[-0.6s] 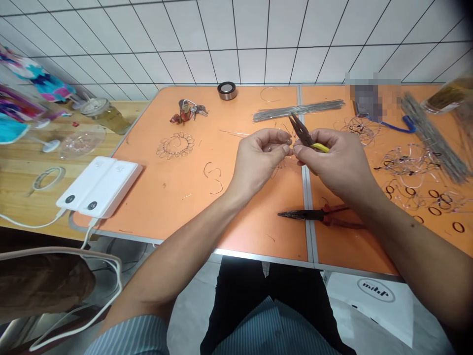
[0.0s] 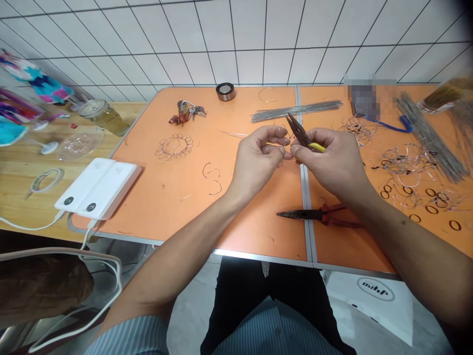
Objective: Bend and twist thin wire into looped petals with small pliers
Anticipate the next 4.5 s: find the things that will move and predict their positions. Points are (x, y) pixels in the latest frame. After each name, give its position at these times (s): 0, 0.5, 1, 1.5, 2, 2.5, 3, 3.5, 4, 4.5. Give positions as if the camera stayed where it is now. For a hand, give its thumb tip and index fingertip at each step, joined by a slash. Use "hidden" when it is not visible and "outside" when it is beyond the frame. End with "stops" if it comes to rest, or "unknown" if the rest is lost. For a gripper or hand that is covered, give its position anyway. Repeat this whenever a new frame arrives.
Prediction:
yellow-handled pliers: (306, 141) (302, 144) (297, 148) (292, 153) (296, 151) (296, 152) (292, 153) (293, 152) (301, 148) (308, 144)
thin wire piece with looped petals: (287, 157) (286, 162) (282, 164) (281, 168) (285, 168) (283, 168) (282, 168) (281, 167) (283, 166) (280, 162)
left hand: (286, 153)/(286, 136) (285, 153)/(283, 137) (284, 154)/(282, 140) (282, 156)/(279, 143) (284, 158)/(281, 145) (280, 158)/(281, 148) (282, 156)/(278, 147) (279, 154)/(272, 147) (283, 152)/(278, 150) (281, 149)/(274, 147)
right hand: (295, 151)/(292, 151) (295, 153)/(294, 155) (292, 154)/(286, 155) (291, 158)/(287, 159) (295, 159)/(289, 161) (295, 157)/(289, 160) (296, 157)/(289, 158) (293, 157)/(288, 160) (295, 157)/(294, 162) (301, 151)/(303, 162)

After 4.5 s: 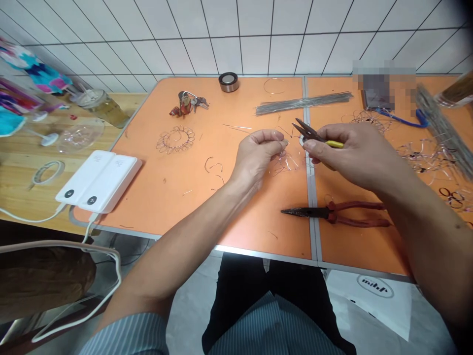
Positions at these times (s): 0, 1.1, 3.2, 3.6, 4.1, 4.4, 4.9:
yellow-handled pliers: (318, 138) (319, 155) (322, 154) (319, 134) (323, 132) (323, 132) (330, 126)
thin wire piece with looped petals: (287, 157) (294, 150) (291, 151) (291, 155) (291, 154) (290, 154) (289, 150)
left hand: (288, 143)/(281, 141) (294, 145)/(288, 139) (293, 140)/(283, 137) (298, 141)/(288, 139) (294, 142)/(288, 137) (294, 143)/(288, 138) (291, 139)/(283, 135)
right hand: (309, 145)/(311, 157) (307, 147)/(321, 172) (303, 163)/(326, 171) (290, 151)/(305, 150) (295, 150)/(308, 145) (294, 150)/(308, 145) (305, 142)/(315, 139)

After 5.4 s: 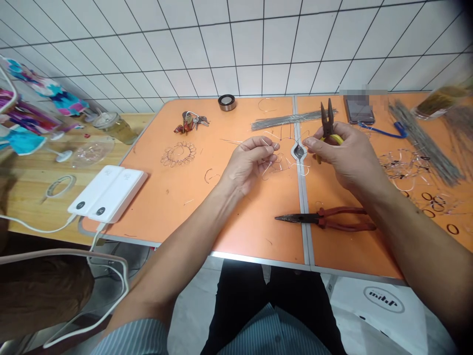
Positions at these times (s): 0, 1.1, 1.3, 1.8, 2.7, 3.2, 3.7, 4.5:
yellow-handled pliers: (329, 134) (345, 125) (334, 133) (329, 135) (330, 134) (326, 136) (322, 139) (339, 126)
thin wire piece with looped petals: (281, 156) (285, 162) (288, 165) (291, 172) (288, 174) (290, 178) (289, 180) (280, 167)
left hand: (277, 149)/(268, 146) (281, 154)/(277, 149) (285, 159)/(281, 154) (293, 167)/(286, 159) (289, 154)/(284, 158) (293, 165)/(288, 164) (297, 164)/(288, 171) (281, 156)/(274, 161)
right hand: (302, 142)/(316, 140) (311, 138)/(325, 135) (304, 146)/(317, 144) (306, 151)/(317, 148) (305, 148)/(318, 144) (303, 151)/(314, 148) (297, 155)/(309, 151) (323, 129)/(322, 141)

